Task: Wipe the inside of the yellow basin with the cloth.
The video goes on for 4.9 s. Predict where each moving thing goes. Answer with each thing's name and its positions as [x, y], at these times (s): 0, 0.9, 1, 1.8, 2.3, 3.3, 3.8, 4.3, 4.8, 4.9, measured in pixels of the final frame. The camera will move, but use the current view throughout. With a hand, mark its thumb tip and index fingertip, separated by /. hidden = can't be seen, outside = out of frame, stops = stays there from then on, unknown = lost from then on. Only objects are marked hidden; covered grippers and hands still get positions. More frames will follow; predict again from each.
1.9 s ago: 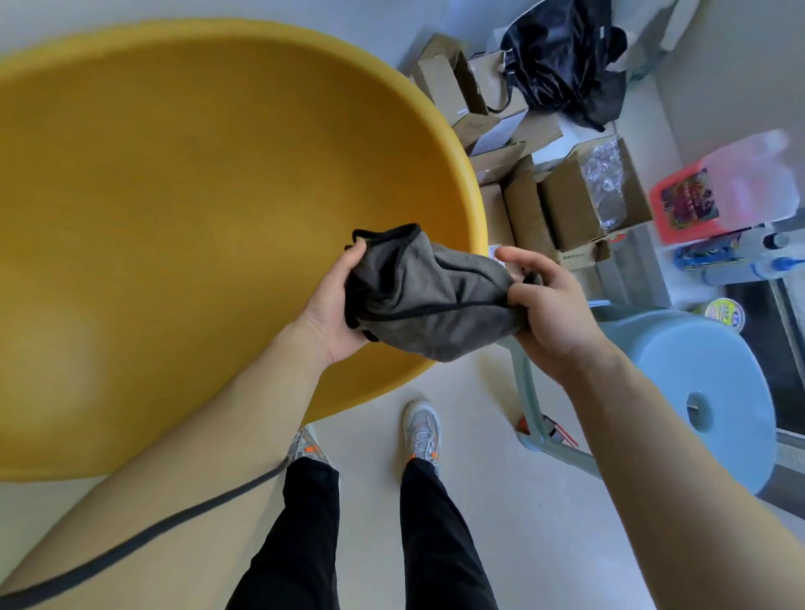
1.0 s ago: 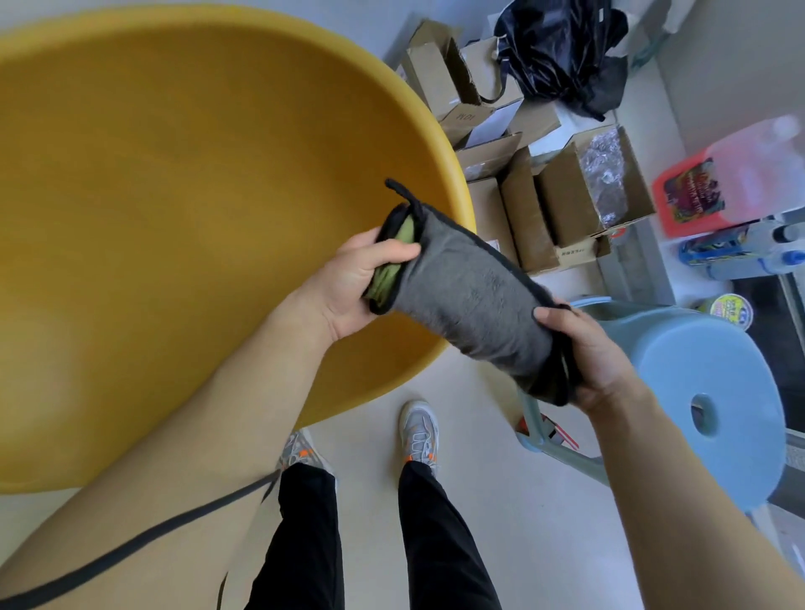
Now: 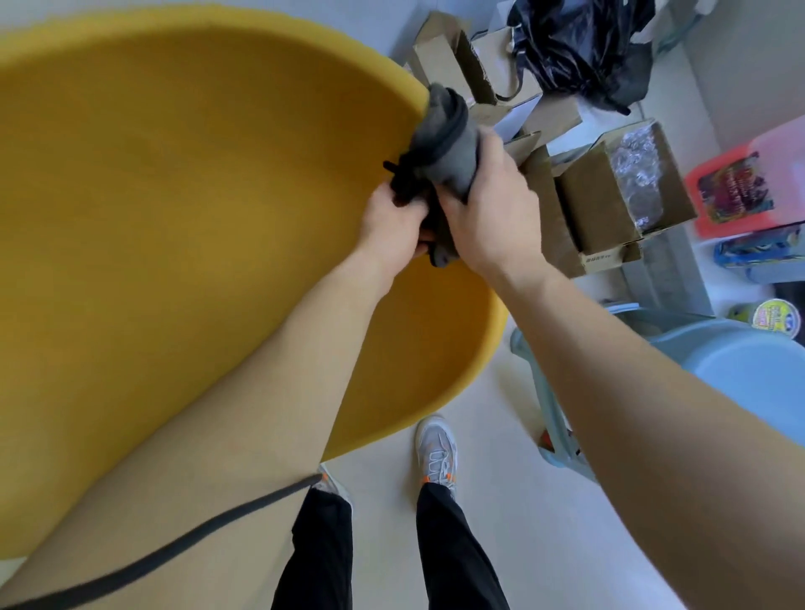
gray and green cloth: [440, 163] [438, 167] [456, 215] [427, 162] [374, 134] [287, 106] [200, 96] [115, 105] [14, 139] outside
left hand: [424, 193]/[423, 185] [396, 200]/[377, 188] [352, 161]/[325, 103] [335, 79]/[369, 32] [320, 62]/[332, 43] [120, 35]/[136, 32] outside outside outside outside
right hand: [439, 176]/[468, 132] [441, 183]/[476, 133] [463, 245]/[497, 201] [423, 140]/[474, 110] [343, 108]/[384, 64] [246, 61]/[297, 28] [176, 78]/[210, 30] [92, 93]/[115, 36] outside outside

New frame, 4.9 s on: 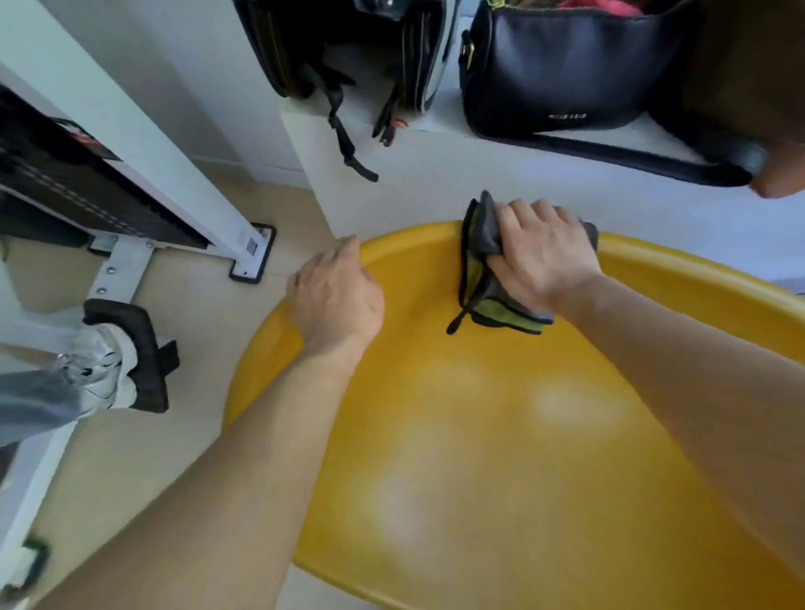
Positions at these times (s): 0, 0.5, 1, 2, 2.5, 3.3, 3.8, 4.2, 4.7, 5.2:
gray and green cloth: [493, 269] [452, 263] [366, 285] [271, 382] [292, 382] [280, 421] [276, 471] [275, 474] [304, 525] [365, 565]
left hand: [352, 263]/[349, 234] [303, 289]/[286, 271] [276, 312]/[266, 286] [237, 347]/[239, 323] [285, 341]/[245, 343] [263, 397]/[222, 380] [253, 467]/[218, 462] [247, 473]/[214, 458] [229, 508]/[220, 491] [303, 578]/[319, 573]
right hand: [491, 249]/[503, 210] [486, 252]/[495, 209] [391, 263]/[394, 228] [274, 358]/[253, 326] [313, 329]/[295, 283] [295, 348]/[274, 297] [288, 405]/[235, 363] [282, 408]/[236, 362] [289, 423]/[229, 369] [334, 606]/[363, 534]

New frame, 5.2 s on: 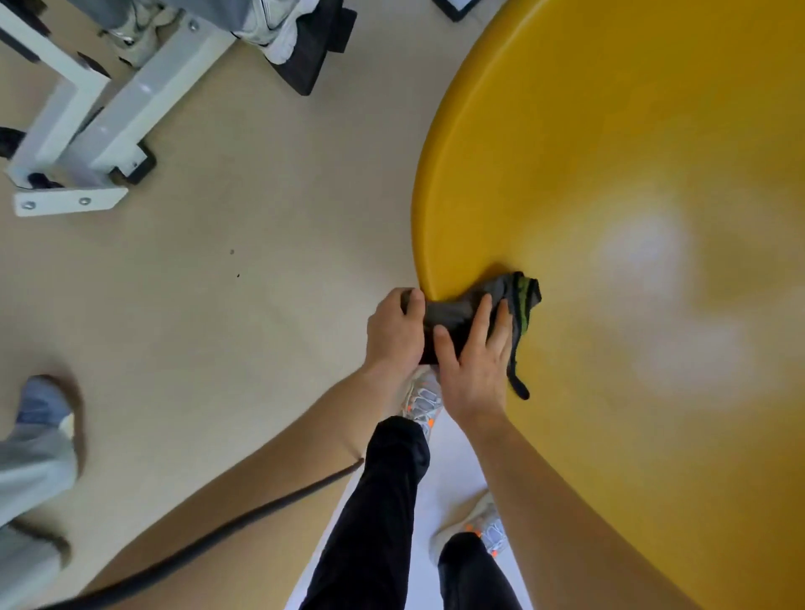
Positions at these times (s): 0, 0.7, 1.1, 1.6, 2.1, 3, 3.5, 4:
gray and green cloth: [475, 321] [481, 266] [510, 377] [527, 399] [554, 448] [685, 603] outside hidden
left hand: [413, 290]/[421, 301] [444, 219]/[416, 234] [454, 298]/[443, 323] [484, 357]/[465, 375] [475, 369]/[469, 380] [565, 509]/[559, 514] outside unknown
right hand: [435, 328]/[480, 299] [416, 263]/[469, 234] [467, 406]/[505, 360] [495, 405]/[499, 374] [479, 393]/[504, 357] [631, 598]/[649, 554] outside unknown

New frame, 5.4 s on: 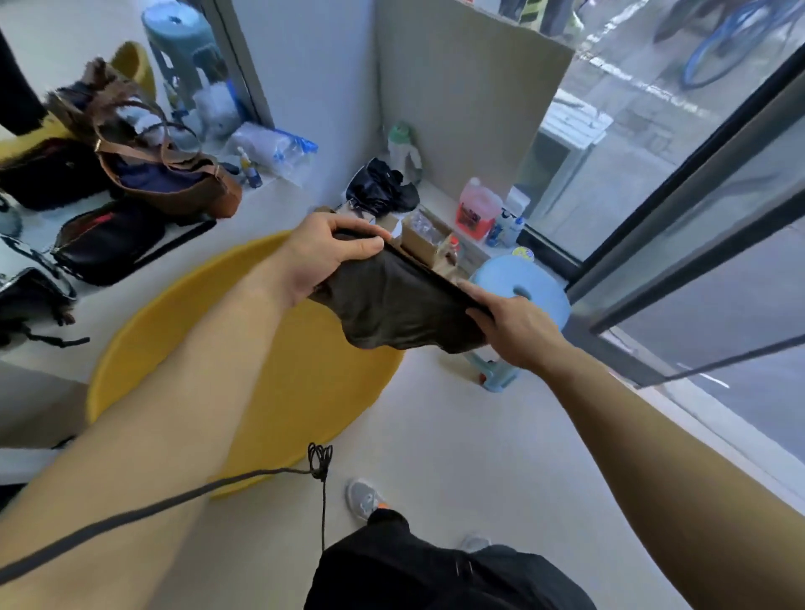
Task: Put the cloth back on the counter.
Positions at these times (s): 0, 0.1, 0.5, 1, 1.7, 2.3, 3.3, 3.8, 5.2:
gray and green cloth: [396, 299] [435, 304] [658, 412] outside outside outside hidden hidden hidden
left hand: [384, 243]/[390, 239] [425, 242]/[426, 238] [635, 322]/[628, 312] outside outside outside unknown
right hand: [470, 306]/[457, 286] [510, 329]/[509, 333] [761, 455]/[761, 462] outside outside unknown

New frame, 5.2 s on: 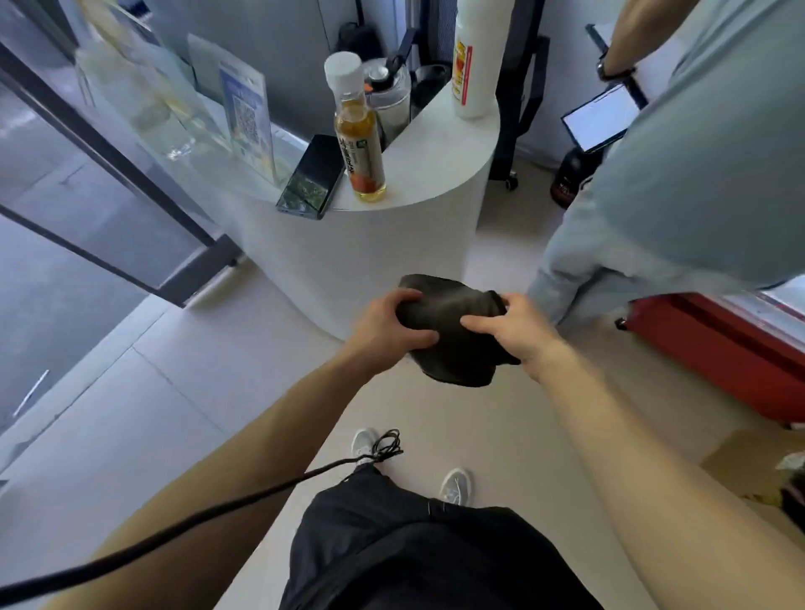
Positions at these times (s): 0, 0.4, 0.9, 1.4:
gray and green cloth: [453, 330] [417, 334] [441, 240] [434, 142]
left hand: [436, 337]/[421, 297] [392, 320]/[387, 302] [419, 209]/[420, 215] [440, 169]/[428, 143]
right hand: [457, 321]/[472, 304] [433, 331]/[445, 316] [452, 236]/[464, 212] [441, 146]/[462, 117]

